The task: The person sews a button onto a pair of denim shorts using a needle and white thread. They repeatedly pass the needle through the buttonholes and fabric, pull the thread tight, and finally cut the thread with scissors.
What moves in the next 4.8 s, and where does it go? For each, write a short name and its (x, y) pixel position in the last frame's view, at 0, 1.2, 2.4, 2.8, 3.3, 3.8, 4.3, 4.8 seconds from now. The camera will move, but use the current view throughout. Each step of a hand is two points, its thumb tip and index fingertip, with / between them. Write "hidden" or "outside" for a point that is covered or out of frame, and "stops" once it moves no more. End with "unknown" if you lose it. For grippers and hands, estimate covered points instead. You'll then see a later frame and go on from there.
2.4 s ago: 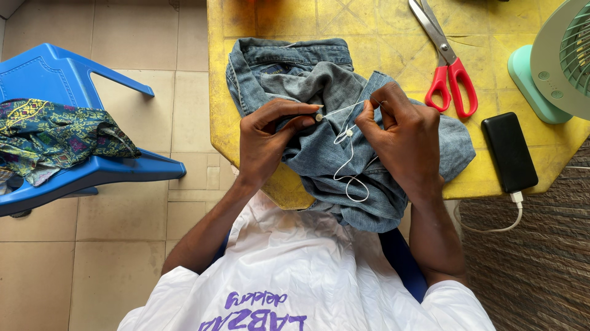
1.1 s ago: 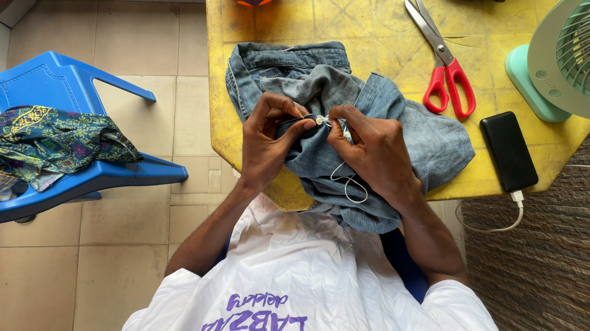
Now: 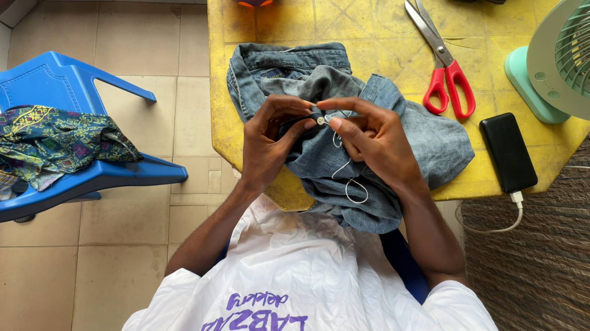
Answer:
needle with white thread: (334, 129) (344, 121) (337, 133) (336, 133) (336, 136) (329, 147) (326, 146) (330, 150)
left hand: (312, 123)/(306, 105) (327, 128)/(320, 89) (320, 131)/(317, 104) (325, 129)/(331, 105) (320, 135)/(314, 119) (315, 155)/(314, 143) (304, 150)/(294, 147) (319, 152)/(310, 148)
right hand: (335, 124)/(324, 108) (335, 121)/(330, 114) (346, 142)/(339, 128) (343, 143)/(337, 126) (334, 141)/(333, 131) (335, 154)/(333, 147) (329, 164)/(318, 162) (332, 158)/(324, 164)

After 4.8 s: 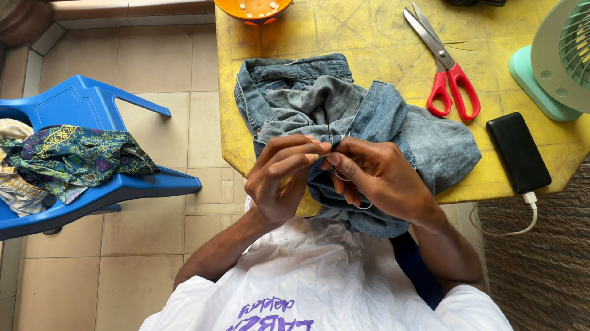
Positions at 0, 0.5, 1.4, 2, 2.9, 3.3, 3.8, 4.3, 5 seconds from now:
needle with white thread: (332, 154) (334, 145) (348, 148) (338, 146) (354, 117) (331, 149) (346, 121) (331, 137) (337, 121)
left hand: (320, 156)/(310, 153) (321, 144)/(318, 131) (326, 155)/(338, 143) (314, 148)/(328, 134) (310, 131)/(315, 124) (311, 150)/(324, 148) stops
right hand: (334, 162)/(326, 168) (337, 160)/(324, 158) (361, 120)/(359, 115) (344, 144)/(343, 133) (385, 111)/(381, 97) (339, 152)/(325, 134) (363, 105)/(366, 104) (340, 132)/(336, 122) (354, 113)/(355, 107)

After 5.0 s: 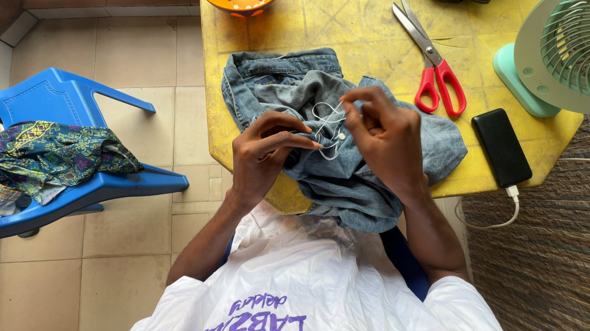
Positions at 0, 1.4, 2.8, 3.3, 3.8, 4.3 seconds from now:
left hand: (303, 143)/(314, 142) (303, 140)/(316, 140) (313, 138)/(308, 127) (313, 138)/(309, 126) (308, 136)/(322, 124) (312, 143)/(330, 123)
right hand: (347, 108)/(348, 102) (349, 104)/(351, 100) (325, 131)/(325, 130) (327, 155)/(326, 153) (356, 117)/(347, 121) (345, 120)/(349, 99)

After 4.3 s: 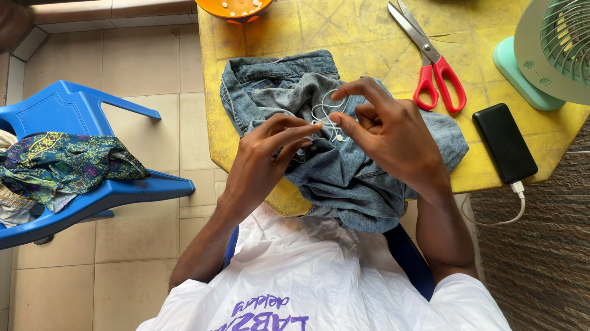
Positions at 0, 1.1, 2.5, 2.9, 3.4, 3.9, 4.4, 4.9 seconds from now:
needle with white thread: (329, 113) (336, 118) (338, 106) (345, 103) (364, 107) (340, 129) (334, 132) (321, 128)
left hand: (305, 145)/(322, 125) (311, 142)/(311, 130) (323, 146)/(319, 138) (323, 141)/(320, 135) (330, 157)/(330, 148) (319, 141)/(324, 130) (310, 136)/(310, 128) (303, 124)/(301, 118)
right hand: (337, 121)/(341, 100) (364, 121)/(346, 80) (377, 115)/(386, 48) (369, 106)/(370, 93) (400, 69)/(397, 52) (348, 132)/(341, 124) (344, 144)/(337, 135) (327, 131)/(331, 125)

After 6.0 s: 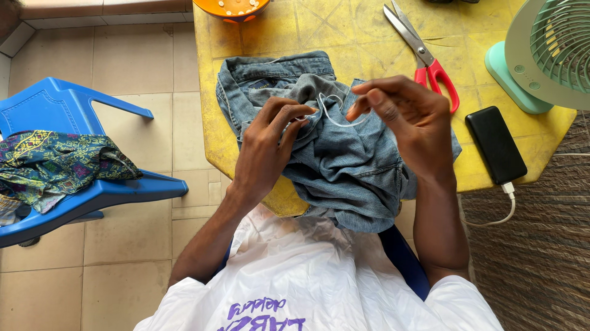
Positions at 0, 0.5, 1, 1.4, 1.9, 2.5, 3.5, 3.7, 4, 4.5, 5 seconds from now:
needle with white thread: (343, 110) (320, 107) (322, 109) (337, 111) (332, 111) (358, 112) (316, 124) (319, 122) (326, 124) stops
left hand: (303, 123)/(310, 109) (312, 148)/(316, 130) outside (306, 127)/(305, 100) (317, 125)/(312, 103) (331, 153)/(330, 137) (303, 115)/(302, 96) (310, 120)/(292, 106) (316, 127)/(290, 117) (312, 128)/(288, 123) (310, 127)/(287, 121)
right hand: (368, 99)/(357, 91) (331, 114)/(318, 110) (339, 114)/(326, 113) (341, 114)/(335, 98) (342, 115)/(338, 105) (376, 92)/(363, 93) (328, 137)/(323, 130) (327, 137)/(324, 130) (327, 137)/(334, 118) (326, 138)/(321, 130) (330, 124)/(321, 124)

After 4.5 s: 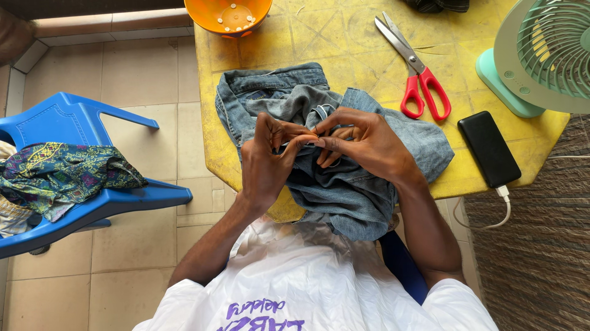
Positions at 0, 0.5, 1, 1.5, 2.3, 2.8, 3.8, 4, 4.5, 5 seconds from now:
needle with white thread: (319, 127) (320, 129) (314, 124) (329, 139) (320, 133) (322, 134) (325, 129) (321, 132) (321, 129) (328, 144)
left hand: (307, 134)/(283, 130) (305, 133)/(281, 128) (310, 139)/(287, 134) (302, 133)/(292, 129) (305, 141)/(297, 131) (299, 134)/(299, 121) (318, 164)/(322, 149) stops
right hand: (320, 143)/(315, 136) (323, 130)/(315, 130) (321, 132)/(311, 128) (368, 95)/(358, 100) (340, 149)/(346, 142) (345, 144)/(354, 140) (330, 123)/(334, 120) (325, 132)/(327, 124) (321, 125)/(323, 118) (335, 163)/(339, 152)

